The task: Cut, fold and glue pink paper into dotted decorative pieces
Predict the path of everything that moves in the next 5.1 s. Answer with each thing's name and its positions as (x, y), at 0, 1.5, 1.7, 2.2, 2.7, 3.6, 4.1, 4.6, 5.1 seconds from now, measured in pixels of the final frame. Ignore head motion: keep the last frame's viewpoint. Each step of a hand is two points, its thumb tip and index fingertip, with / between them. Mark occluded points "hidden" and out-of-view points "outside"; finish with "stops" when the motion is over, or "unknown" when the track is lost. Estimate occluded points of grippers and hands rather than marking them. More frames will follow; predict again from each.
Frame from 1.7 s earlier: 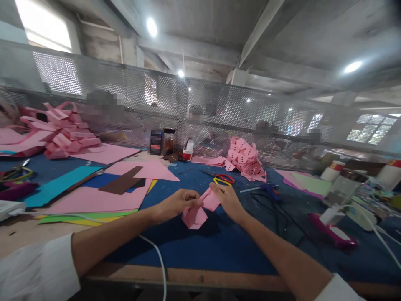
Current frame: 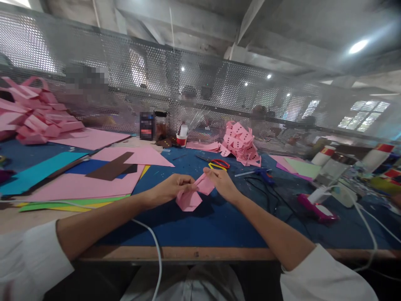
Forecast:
folded pink paper piece: (195, 192) (194, 192) (194, 191) (196, 188) (202, 177) (199, 176) (199, 177) (198, 176) (198, 172)
left hand: (198, 187)/(195, 193) (198, 187)/(193, 193) (198, 186)/(193, 193) (197, 186)/(197, 191) (191, 169)/(196, 182) (191, 172)/(188, 178) (191, 172)/(189, 178) (189, 167)/(184, 178) (189, 168)/(189, 172)
right hand: (205, 169)/(216, 180) (203, 171)/(207, 182) (203, 171)/(206, 182) (205, 169)/(213, 179) (215, 161)/(212, 170) (212, 163)/(217, 174) (209, 165)/(211, 173) (211, 164)/(211, 173) (212, 163)/(211, 171)

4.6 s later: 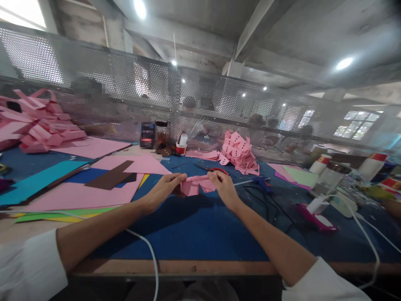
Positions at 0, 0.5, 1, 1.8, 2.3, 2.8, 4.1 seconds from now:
folded pink paper piece: (198, 185) (197, 181) (193, 179) (183, 197) (188, 195) (193, 183) (197, 184)
left hand: (189, 176)/(184, 187) (189, 177)/(189, 181) (184, 175)/(187, 175) (184, 177)/(192, 176) (184, 176)/(190, 173) (183, 172)/(186, 163) (190, 185)/(191, 189)
right hand: (210, 173)/(211, 181) (211, 172)/(210, 180) (207, 178)/(203, 177) (201, 180)/(195, 183) (193, 191)/(191, 185) (198, 185)/(200, 174) (210, 172)/(205, 172)

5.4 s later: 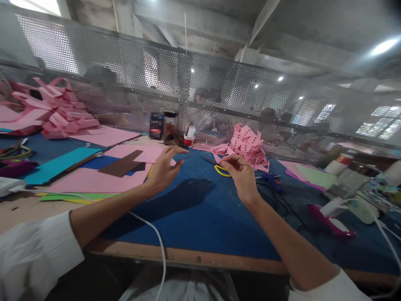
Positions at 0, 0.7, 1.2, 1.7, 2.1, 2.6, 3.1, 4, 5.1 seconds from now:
folded pink paper piece: (221, 158) (221, 158) (225, 157) (241, 153) (244, 150) (234, 155) (217, 162) (199, 185) (199, 185)
left hand: (182, 160)/(189, 153) (174, 162)/(172, 162) (155, 140)/(157, 144) unknown
right hand: (223, 161)/(224, 161) (222, 163)/(222, 163) (225, 162)/(224, 162) (238, 154)/(238, 154) (242, 152)/(242, 151) (235, 156)/(235, 155) (221, 169)/(220, 168) (222, 175)/(219, 170) (220, 177)/(215, 176)

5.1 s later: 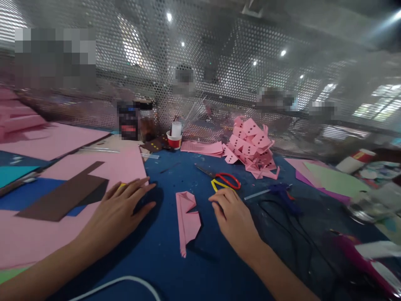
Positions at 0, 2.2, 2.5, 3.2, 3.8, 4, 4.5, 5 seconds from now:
folded pink paper piece: (187, 220) (178, 235) (178, 235) (180, 236) (184, 220) (186, 211) (187, 217) (187, 217)
brown paper sheet: (65, 196) (77, 173) (66, 168) (67, 154) (99, 152) (109, 154) (119, 159) (117, 164)
left hand: (153, 203)/(157, 186) (87, 183)/(69, 162) (71, 177)/(51, 158) (78, 170)/(50, 145) (96, 172)/(79, 146) (105, 177)/(93, 152) (114, 179)/(108, 156) (112, 181)/(109, 161)
right hand: (217, 202)/(211, 200) (186, 249)/(186, 241) (188, 245)/(187, 244) (190, 245)/(188, 245) (200, 222)/(197, 225) (207, 212)/(202, 212) (228, 183)/(226, 178) (227, 186)/(228, 179)

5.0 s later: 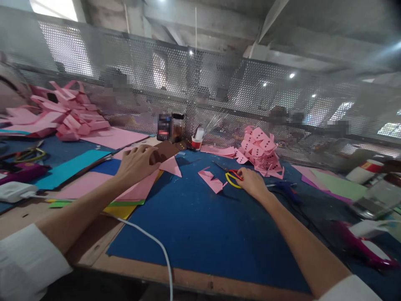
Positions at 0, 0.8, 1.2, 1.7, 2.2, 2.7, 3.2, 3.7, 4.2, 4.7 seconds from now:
brown paper sheet: (160, 153) (174, 144) (200, 155) (202, 168) (191, 182) (175, 186) (173, 181) (174, 184) stops
red and yellow scissors: (231, 175) (252, 159) (249, 163) (248, 175) (237, 176) (231, 180) (232, 193) (232, 199) stops
left hand: (160, 161)/(158, 149) (172, 157)/(172, 139) (192, 172)/(198, 151) (194, 177)/(195, 151) (191, 177)/(188, 179) (186, 174)/(187, 174) (182, 168)/(186, 166) (184, 172)/(187, 171) stops
right hand: (238, 178)/(239, 174) (242, 164)/(245, 164) (234, 160)/(233, 163) (229, 172)/(233, 177) (221, 177)/(226, 177) (223, 189)/(219, 181) (227, 199)/(230, 203) stops

